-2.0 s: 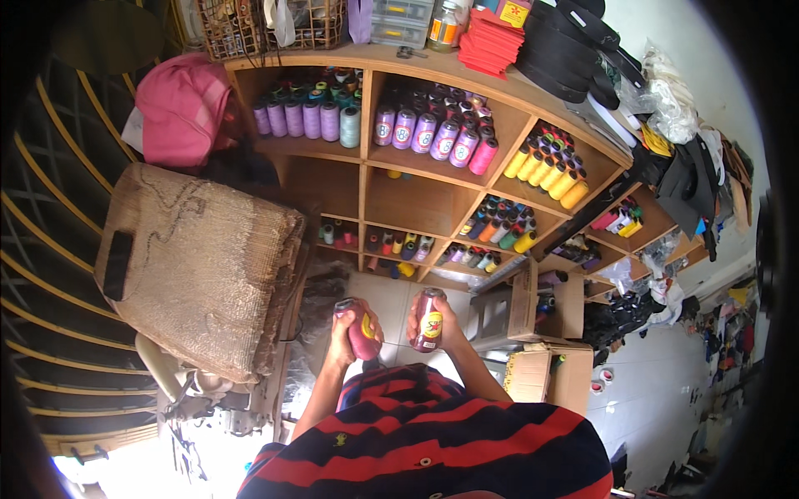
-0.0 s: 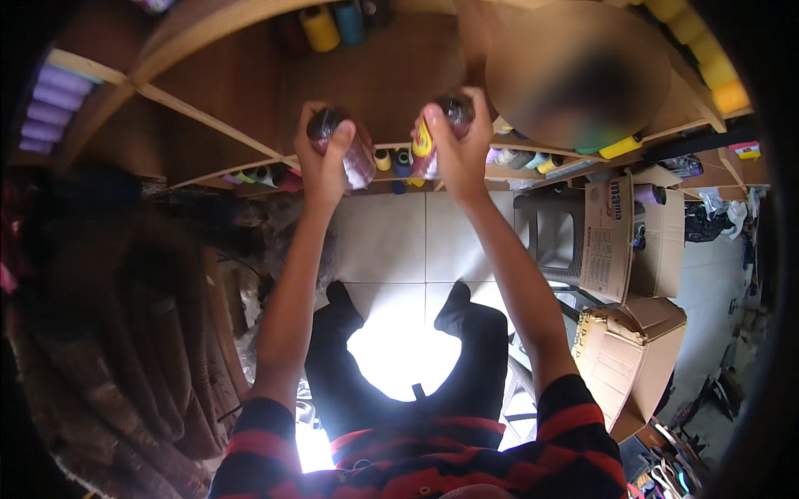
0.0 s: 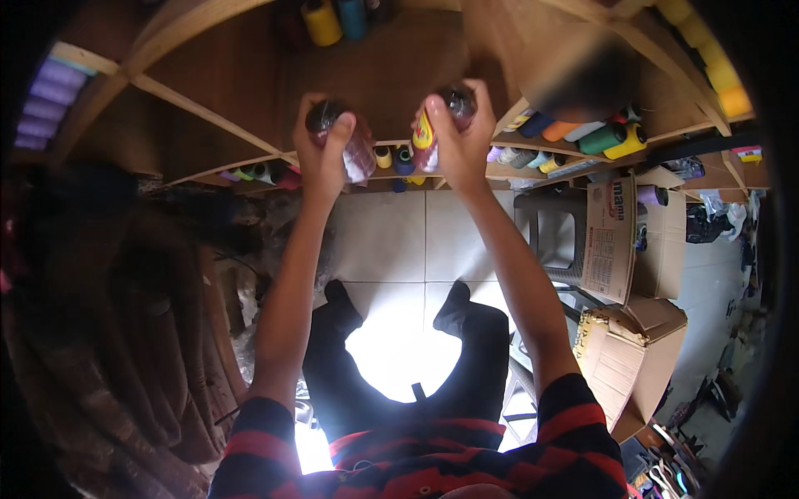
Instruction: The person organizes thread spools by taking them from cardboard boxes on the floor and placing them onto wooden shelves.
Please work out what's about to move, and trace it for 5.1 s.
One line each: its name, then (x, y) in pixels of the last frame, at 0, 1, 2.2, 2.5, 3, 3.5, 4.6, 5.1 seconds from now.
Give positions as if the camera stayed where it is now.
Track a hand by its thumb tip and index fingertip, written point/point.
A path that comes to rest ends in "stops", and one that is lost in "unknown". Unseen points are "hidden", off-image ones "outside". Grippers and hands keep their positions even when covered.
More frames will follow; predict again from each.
maroon thread spool with yellow label: (441, 126) (387, 4) (385, 25) (385, 25) (385, 25) hidden hidden hidden
dark red thread spool with yellow label: (342, 140) (302, 172) (428, 12) hidden hidden hidden hidden hidden
left hand: (349, 111)/(339, 107) (312, 156)/(299, 140) (354, 126)/(334, 90) (329, 135)/(327, 104) (320, 160)/(332, 137) (332, 209)/(343, 193) (605, 420)/(601, 413) (659, 387)/(652, 383)
right hand: (419, 98)/(441, 91) outside (402, 12)/(428, 1) outside (414, 5)/outside (438, 34)/(457, 13) (542, 498)/(549, 494) (595, 485)/(597, 480)

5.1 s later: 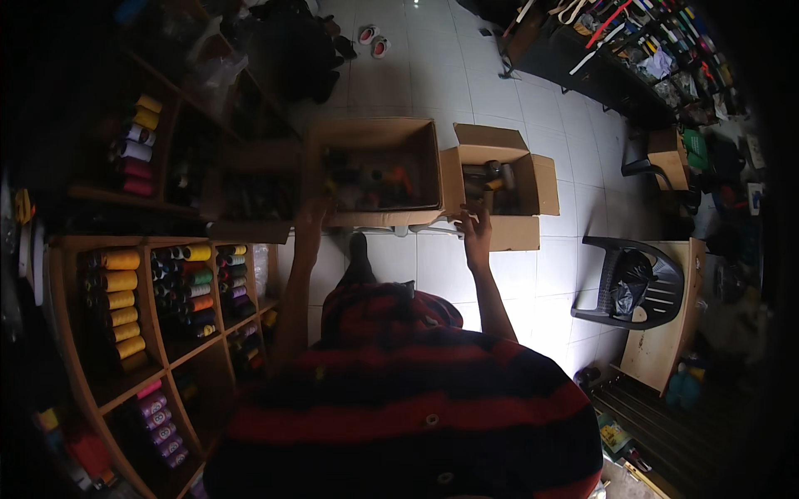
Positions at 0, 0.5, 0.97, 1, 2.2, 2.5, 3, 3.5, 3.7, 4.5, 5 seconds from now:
navy thread spool: hidden (345, 168) (345, 168) (345, 168) (321, 172) (286, 173) (271, 198) (269, 240) (271, 248) (282, 263) (288, 263)
large mint green thread spool: hidden hidden hidden hidden (335, 160) (303, 166) (288, 182) (282, 219) (283, 227) (292, 243) (298, 242)
dark green thread spool with lime core: (335, 157) (335, 157) (335, 157) (335, 157) (335, 157) (335, 157) (337, 152) (350, 162) (355, 159) (355, 188) (361, 192)
left hand: (325, 204)/(330, 202) (338, 184)/(337, 183) (340, 189)/(340, 174) (339, 191)/(337, 177) (320, 175)/(329, 165) (273, 176)/(292, 161) (251, 209)/(273, 180) (251, 251)/(264, 221) (253, 260)/(264, 228) (264, 278)/(273, 248) (269, 277)/(280, 248)
right hand: (464, 214)/(468, 203) (406, 188)/(410, 181) (379, 197)/(382, 177) (376, 200)/(380, 180) (354, 170)/(347, 183) (363, 166)/(361, 174) (342, 165)/(333, 156) (352, 154)/(356, 145) (358, 144)/(357, 143) (328, 188)/(330, 192) (336, 194)/(335, 191)

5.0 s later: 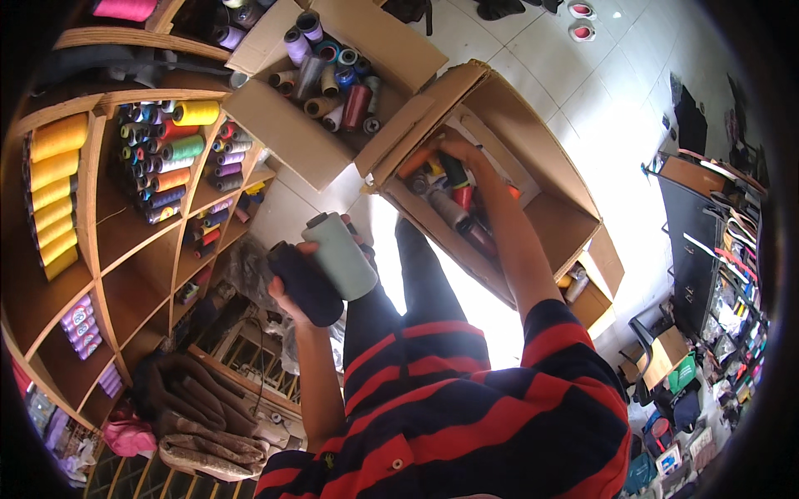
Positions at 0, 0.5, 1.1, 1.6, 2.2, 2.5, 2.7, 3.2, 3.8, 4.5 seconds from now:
navy thread spool: (306, 284) (272, 298) (210, 388) (215, 401) (408, 224) (368, 278) (330, 311) (307, 359) (258, 409) (198, 443)
large mint green thread spool: (341, 256) (297, 273) (222, 377) (239, 398) (503, 235) (475, 272) (442, 291) (408, 346) (324, 421) (213, 452)
dark green thread spool with lime core: (453, 170) (477, 188) (569, 278) (650, 356) (602, 322) (608, 324) (596, 312) (663, 376) (680, 478) outside
orange thread spool: (416, 160) (450, 153) (507, 324) (605, 455) (628, 441) (624, 442) (603, 450) (546, 488) outside outside
left hand: (267, 282)/(308, 246) (234, 306)/(272, 260) (182, 395)/(187, 375) (183, 402)/(190, 402) (351, 191)/(433, 164) (297, 251)/(395, 235) (243, 284)/(311, 285) (224, 342)/(282, 372) (202, 395)/(232, 434) (168, 437)/(176, 455)
right hand: (426, 145)/(426, 138) (481, 146)/(486, 130) (545, 226)/(543, 208) (664, 326)/(669, 259) (654, 250)/(618, 203) (595, 306)/(610, 224) (571, 302)/(572, 252) (662, 355)/(669, 316) unknown

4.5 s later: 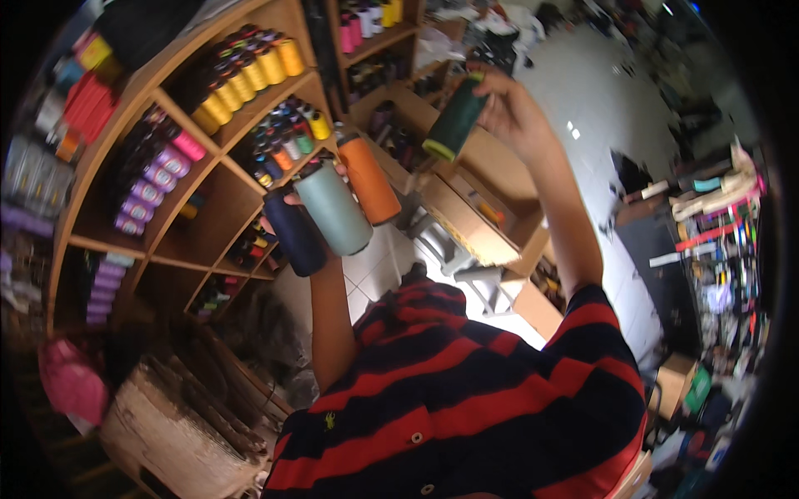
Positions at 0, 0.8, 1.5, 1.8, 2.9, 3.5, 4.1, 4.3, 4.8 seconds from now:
navy thread spool: (295, 232) (230, 290) (208, 282) (214, 277) (223, 276) (224, 270) (224, 272) (226, 273) (226, 261)
large mint green thread spool: (333, 210) (234, 252) (208, 251) (213, 255) (220, 256) (222, 247) (217, 167) stops
dark green thread spool with lime core: (457, 117) (292, 195) (257, 193) (254, 205) (229, 185) (239, 222) (235, 158) (233, 155) (234, 184)
orange thread spool: (368, 178) (251, 218) (226, 207) (227, 207) (206, 179) stops
left hand: (254, 224)/(289, 199) (205, 303)/(210, 275) (189, 291)/(196, 252) (196, 282)/(207, 252) (210, 283)/(215, 257) (207, 277)/(214, 256) (214, 275)/(224, 253) (218, 276)/(228, 254) (216, 265)/(228, 244)
right hand: (473, 84)/(459, 68) (255, 184)/(256, 188) (227, 200)/(228, 192) (232, 205)/(232, 193) (207, 188)/(213, 173) (225, 239)/(220, 230) (211, 166)/(215, 153) (210, 162)/(214, 150) (206, 161)/(210, 151)

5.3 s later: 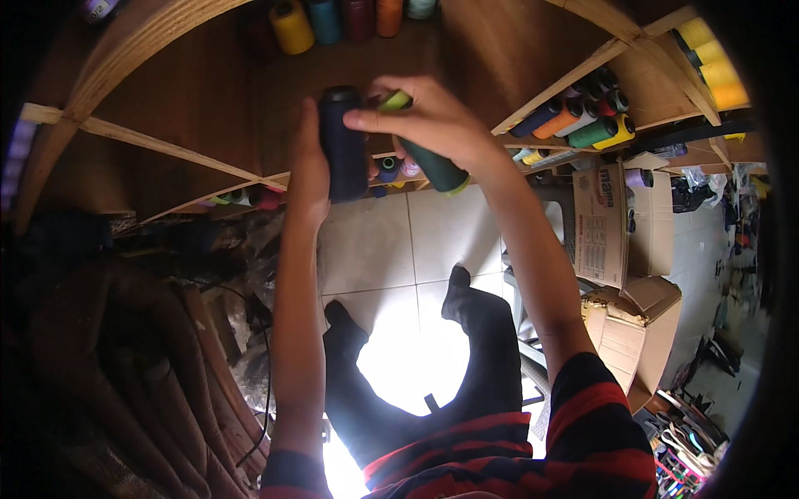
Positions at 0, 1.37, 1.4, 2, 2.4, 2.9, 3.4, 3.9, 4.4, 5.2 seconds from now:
dark green thread spool with lime core: (428, 150) (414, 100) (407, 122) (616, 395) hidden (675, 489) (668, 468) (679, 477) (692, 470) outside
left hand: (304, 101)/(361, 124) (363, 204)/(361, 190) (372, 208)/(362, 189) (560, 482)/(593, 351) unknown
right hand: (347, 121)/(363, 103) (395, 39)/(417, 39) (394, 56)/(412, 58) (610, 439)/(574, 410) outside outside outside outside outside outside

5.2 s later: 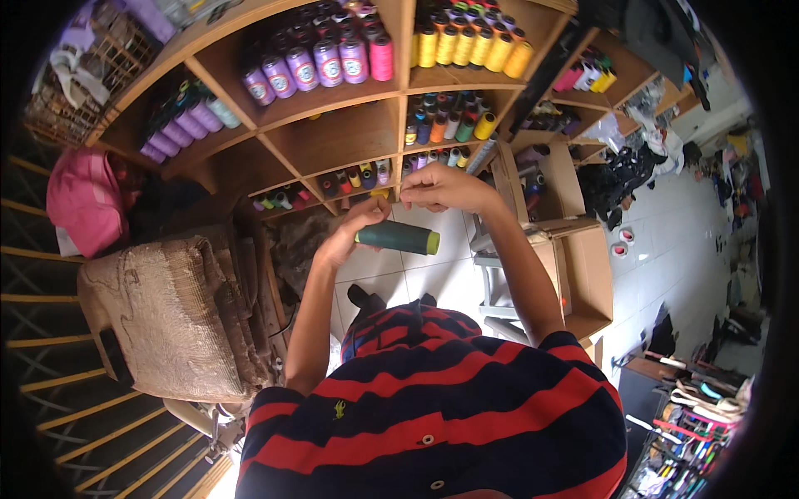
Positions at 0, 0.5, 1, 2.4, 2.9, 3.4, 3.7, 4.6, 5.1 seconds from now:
dark green thread spool with lime core: (397, 237) (325, 161) (313, 123) hidden hidden hidden hidden hidden hidden
yellow thread spool: hidden hidden hidden (543, 266) (543, 266) (543, 266) (547, 266) (549, 264) (589, 241)
brown thread spool: hidden hidden hidden hidden hidden hidden (526, 262) (519, 267) (559, 266)
red thread spool: hidden hidden hidden hidden (542, 292) hidden hidden (533, 292) (566, 280)
pale grey thread spool: hidden hidden hidden hidden (550, 288) hidden hidden (540, 282) (594, 286)
left hand: (380, 212)/(384, 218) (324, 175)/(319, 171) (327, 197)/(322, 191) (457, 225)/(458, 225) (552, 269)/(550, 269) (509, 265)/(516, 256) (522, 268)/(534, 256) (531, 266)/(539, 256) (570, 251)/(564, 243)
right hand: (402, 203)/(406, 212) (334, 169)/(339, 167) (312, 132)/(318, 123) (539, 309)/(542, 306) (548, 306)/(558, 307) (527, 287)/(526, 283) (518, 289)/(526, 281) (514, 287)/(518, 288) (580, 292)/(566, 289)

